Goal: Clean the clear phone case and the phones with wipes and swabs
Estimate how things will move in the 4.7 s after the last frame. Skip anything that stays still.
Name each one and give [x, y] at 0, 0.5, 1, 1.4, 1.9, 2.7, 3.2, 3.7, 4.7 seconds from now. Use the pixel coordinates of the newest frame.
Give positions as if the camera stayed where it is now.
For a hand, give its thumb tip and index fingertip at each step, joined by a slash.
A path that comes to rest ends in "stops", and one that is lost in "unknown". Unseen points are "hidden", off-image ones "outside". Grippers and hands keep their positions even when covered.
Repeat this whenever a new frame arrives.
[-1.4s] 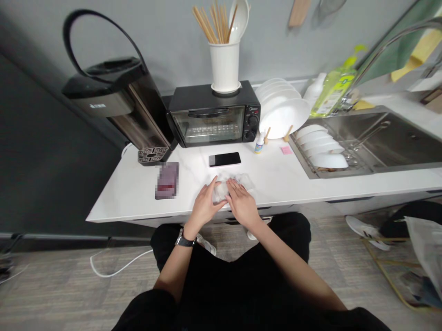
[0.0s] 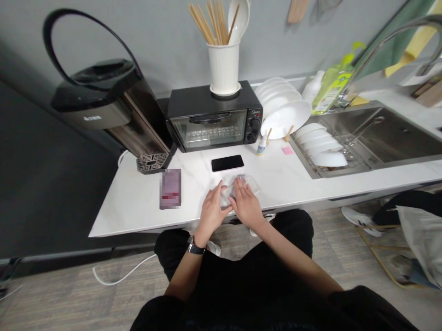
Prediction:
white wipe: [238, 186] [251, 189] [230, 195] [256, 185] [230, 200] [235, 202] [239, 187] [257, 188] [245, 183]
right hand: [234, 199]/[236, 182] [250, 206]/[247, 190] [228, 209]/[227, 193] [252, 201]/[253, 185] [237, 214]/[232, 199] [238, 214]/[235, 197] [231, 201]/[235, 184] [254, 201]/[253, 187] [237, 198]/[240, 182]

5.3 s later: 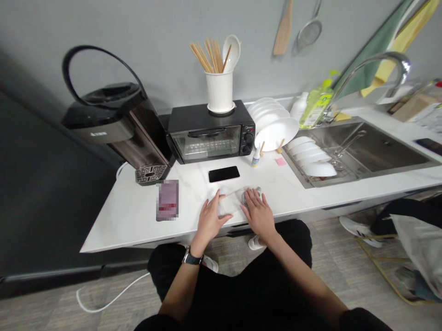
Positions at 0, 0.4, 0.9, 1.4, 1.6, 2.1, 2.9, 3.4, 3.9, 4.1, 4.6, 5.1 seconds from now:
white wipe: [249, 195] [228, 207] [231, 200] [253, 195] [236, 198] [254, 194] [245, 195] [258, 198] [229, 209] [250, 204] [227, 207] [231, 201]
right hand: [245, 208]/[245, 193] [229, 223]/[226, 206] [229, 210]/[232, 194] [249, 208]/[248, 193] [231, 209]/[232, 193] [248, 208]/[247, 193] [237, 207]/[240, 191] [252, 210]/[250, 196] [229, 225]/[227, 208] [247, 215]/[246, 199] [227, 222]/[225, 205] [230, 210]/[231, 193]

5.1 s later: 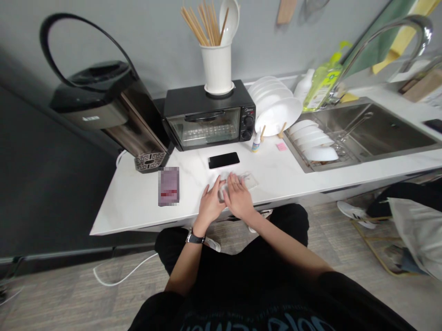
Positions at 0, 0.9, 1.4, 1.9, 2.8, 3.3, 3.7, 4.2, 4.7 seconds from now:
clear phone case: [239, 185] [239, 186] [231, 183] [246, 173] [229, 161] stops
white wipe: [230, 185] [239, 194] [268, 191] [256, 182] [239, 162] [255, 185] [253, 184] [263, 181] [249, 180]
lilac phone with black screen: [224, 160] [224, 160] [224, 160] [224, 160] [207, 182] [238, 185] [237, 184] [236, 185] [233, 186]
left hand: [228, 199]/[223, 177] [230, 201]/[228, 179] [228, 197]/[230, 184] [238, 185]/[241, 179] [213, 190]/[206, 180] [238, 191]/[242, 185] [236, 198]/[233, 178] [235, 197]/[235, 180] [234, 198]/[231, 178]
right hand: [229, 193]/[230, 177] [237, 205]/[234, 188] [274, 190]/[265, 180] [260, 178]/[256, 179] [245, 166]/[244, 154] [255, 182]/[252, 179] [255, 177]/[252, 180] [265, 180]/[264, 172] [242, 195]/[243, 179]

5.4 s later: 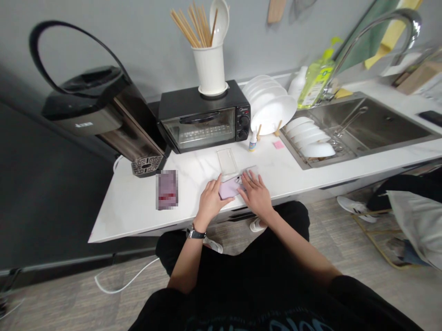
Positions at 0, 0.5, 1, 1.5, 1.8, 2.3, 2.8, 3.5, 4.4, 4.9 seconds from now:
white wipe: [249, 177] [243, 189] [226, 197] [240, 180] [232, 195] [227, 189] [253, 177] [251, 178] [227, 190] [251, 177]
right hand: [242, 192]/[242, 178] [243, 200]/[240, 186] [224, 210]/[220, 195] [236, 194]/[235, 180] [233, 207]/[228, 193] [226, 201]/[227, 184] [246, 191]/[247, 177] [245, 192]/[245, 178] [225, 202]/[225, 185] [244, 192]/[245, 177]

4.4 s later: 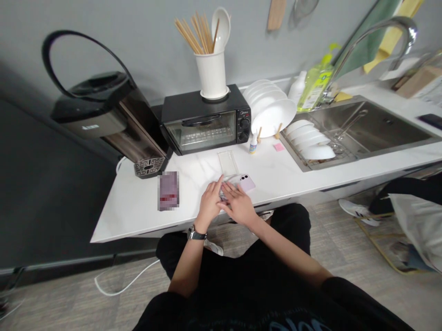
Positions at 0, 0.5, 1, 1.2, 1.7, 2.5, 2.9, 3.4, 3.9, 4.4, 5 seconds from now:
white wipe: [227, 191] [251, 179] [243, 191] [249, 179] [239, 194] [251, 185] [227, 190] [249, 179] [241, 191] [225, 192] [226, 190]
right hand: [225, 203]/[225, 186] [244, 193]/[244, 178] [242, 202]/[239, 188] [243, 192]/[244, 178] [239, 205]/[235, 191] [245, 199]/[244, 184] [224, 203]/[224, 186] [242, 191]/[244, 176] [240, 205]/[236, 190] [223, 209]/[221, 192] [226, 199]/[227, 182]

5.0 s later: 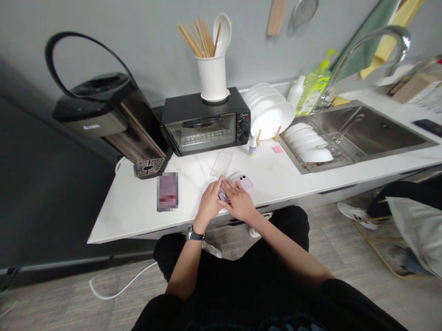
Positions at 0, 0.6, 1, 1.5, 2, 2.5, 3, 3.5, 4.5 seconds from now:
white wipe: [226, 190] [243, 180] [233, 195] [224, 189] [245, 178] [240, 192] [226, 189] [261, 184] [217, 194]
left hand: [228, 199]/[224, 177] [231, 201]/[223, 177] [230, 201]/[223, 177] [226, 198]/[224, 177] [231, 201]/[224, 177] [230, 199]/[224, 177] [226, 199]/[224, 178] [233, 198]/[229, 185] [221, 198]/[225, 198]
right hand: [226, 200]/[227, 183] [236, 194]/[237, 178] [231, 210]/[230, 192] [222, 206]/[221, 187] [238, 193]/[241, 177] [236, 208]/[234, 191] [224, 201]/[225, 185] [263, 193]/[255, 184] [227, 201]/[217, 191]

